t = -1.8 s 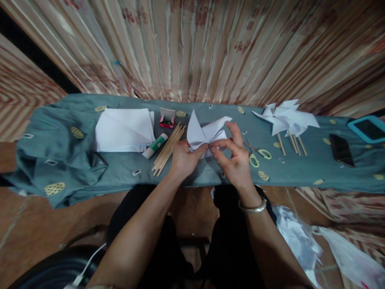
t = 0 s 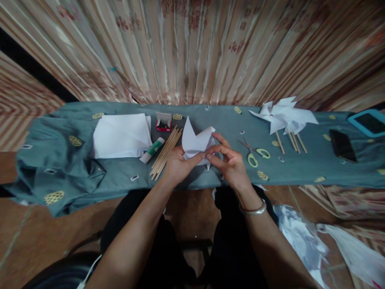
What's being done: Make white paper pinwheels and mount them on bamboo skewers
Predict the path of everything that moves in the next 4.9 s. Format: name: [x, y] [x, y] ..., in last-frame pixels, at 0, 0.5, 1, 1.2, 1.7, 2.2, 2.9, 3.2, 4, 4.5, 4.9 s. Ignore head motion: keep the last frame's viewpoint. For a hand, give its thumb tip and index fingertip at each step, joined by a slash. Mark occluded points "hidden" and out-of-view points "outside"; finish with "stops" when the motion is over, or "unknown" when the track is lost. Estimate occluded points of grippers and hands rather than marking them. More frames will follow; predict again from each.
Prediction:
white paper pinwheel: [198, 143] [201, 145] [202, 147] [203, 148] [206, 148] [205, 148] [205, 145] [205, 147] [206, 150] [206, 150] [203, 146]
right hand: [206, 155]/[207, 155] [206, 156]/[217, 134] [208, 157]/[223, 133] [210, 157]/[223, 133] [210, 157]/[223, 133] [207, 155]/[224, 133] [208, 149]/[218, 133] [207, 151]/[210, 146] stops

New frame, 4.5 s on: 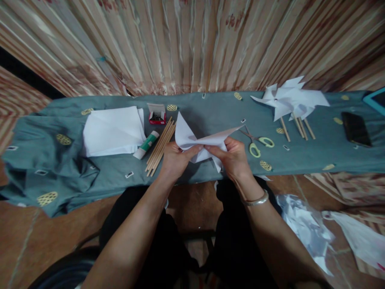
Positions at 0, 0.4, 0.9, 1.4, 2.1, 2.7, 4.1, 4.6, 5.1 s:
white paper pinwheel: [201, 142] [199, 138] [201, 137] stops
small metal thumbtack: [203, 146] [201, 141] [203, 141] [215, 140] [207, 146] [211, 146] [206, 146] [208, 144] [209, 143]
left hand: [204, 147]/[198, 146] [201, 141]/[197, 141] [204, 141]/[200, 140] [202, 138]/[198, 137] [202, 139]/[199, 137] [199, 139]/[197, 138] [203, 138]/[197, 137] [206, 140]/[200, 138] [205, 141]/[200, 136]
right hand: [204, 146]/[207, 142] [202, 141]/[205, 141] [205, 140]/[206, 140] [216, 143]/[216, 139] [210, 151]/[208, 147] [213, 149]/[210, 149] [207, 150]/[206, 148] [211, 147]/[212, 148] [212, 145]/[213, 145]

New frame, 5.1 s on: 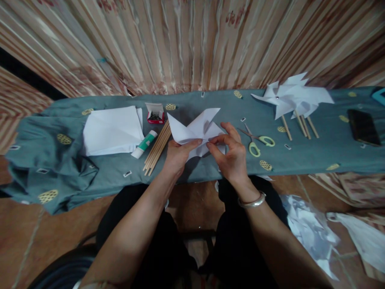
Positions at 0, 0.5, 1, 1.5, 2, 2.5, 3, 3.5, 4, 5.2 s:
white paper pinwheel: [197, 134] [196, 134] [196, 134] [181, 127] [183, 126] [186, 130] [186, 131] [187, 131] [197, 132] [202, 138]
small metal thumbtack: [207, 142] [206, 141] [205, 141] [221, 144] [223, 141] [218, 141] [219, 144] [219, 146] [211, 146] [205, 147]
left hand: [202, 140]/[197, 135] [204, 141]/[198, 137] [204, 141]/[197, 138] [188, 132]/[180, 127] [189, 131]/[181, 128] [190, 135]/[184, 130] [191, 135]/[183, 130] [192, 136]/[185, 134] [199, 139]/[194, 137] [206, 147]/[203, 143]
right hand: [210, 144]/[210, 144] [209, 143]/[209, 144] [208, 143]/[209, 144] [244, 135]/[241, 135] [226, 141]/[221, 140] [221, 142]/[218, 142] [223, 146]/[218, 145] [223, 148]/[219, 147] [217, 148]/[214, 146] [209, 149]/[209, 148]

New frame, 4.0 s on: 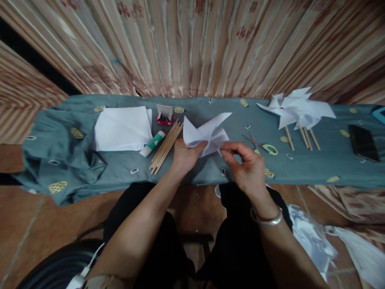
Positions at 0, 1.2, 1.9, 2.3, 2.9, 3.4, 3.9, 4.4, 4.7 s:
white paper pinwheel: [206, 136] [210, 141] [208, 141] [207, 142] [204, 145] [206, 146] stops
small metal thumbtack: [220, 150] [214, 150] [213, 151] [215, 152] [212, 154] [212, 154] [213, 155] [211, 153] [211, 151]
left hand: [207, 142]/[202, 140] [214, 150]/[210, 147] [213, 150]/[210, 148] [216, 152]/[210, 149] [210, 153]/[206, 148] [211, 153]/[206, 148] [213, 156]/[209, 150] [210, 153]/[206, 150] [210, 151]/[207, 148]
right hand: [225, 152]/[221, 150] [216, 152]/[217, 152] [215, 152]/[215, 152] [215, 153]/[215, 152] [212, 153]/[220, 135] [213, 154]/[232, 127] [214, 155]/[225, 130] [212, 152]/[224, 131] [211, 151]/[223, 132]

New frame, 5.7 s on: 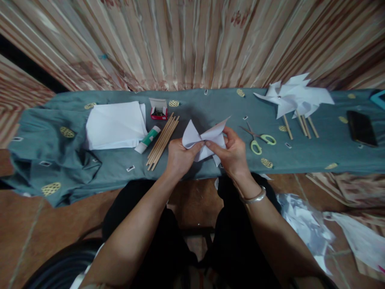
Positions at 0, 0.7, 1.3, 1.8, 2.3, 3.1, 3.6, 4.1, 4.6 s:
white paper pinwheel: [204, 139] [204, 140] [203, 139] [204, 137] [204, 138] [203, 142] [202, 144] [203, 146] [219, 153]
small metal thumbtack: [205, 143] [203, 144] [202, 143] [204, 142] [204, 144] [203, 147] [202, 149] [203, 152] hidden
left hand: [204, 142]/[200, 146] [202, 143]/[199, 149] [201, 143]/[199, 148] [203, 143]/[202, 141] [203, 145]/[201, 145] [202, 149]/[201, 147] [202, 150]/[198, 149] [204, 154]/[201, 150] [169, 138]/[170, 137]
right hand: [205, 142]/[214, 129] [204, 142]/[212, 132] [203, 142]/[210, 133] [205, 142]/[213, 130] [205, 143]/[213, 131] [204, 146]/[212, 131] [205, 147]/[214, 130] [207, 149]/[215, 132] [223, 153]/[231, 136]

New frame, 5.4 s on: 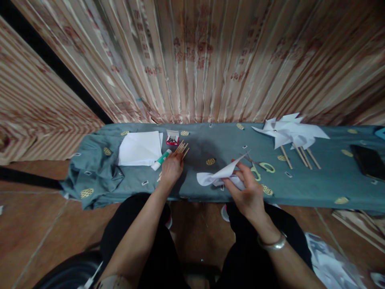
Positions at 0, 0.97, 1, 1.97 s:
white paper pinwheel: [221, 176] [244, 236] [244, 234] hidden
bamboo skewer: [179, 151] [208, 204] [208, 201] [223, 134]
left hand: [181, 160]/[184, 159] [204, 212]/[207, 209] [203, 209]/[206, 206] [227, 132]/[227, 138]
right hand: [224, 177]/[231, 162] [236, 228]/[269, 203] [236, 225]/[270, 200] unknown

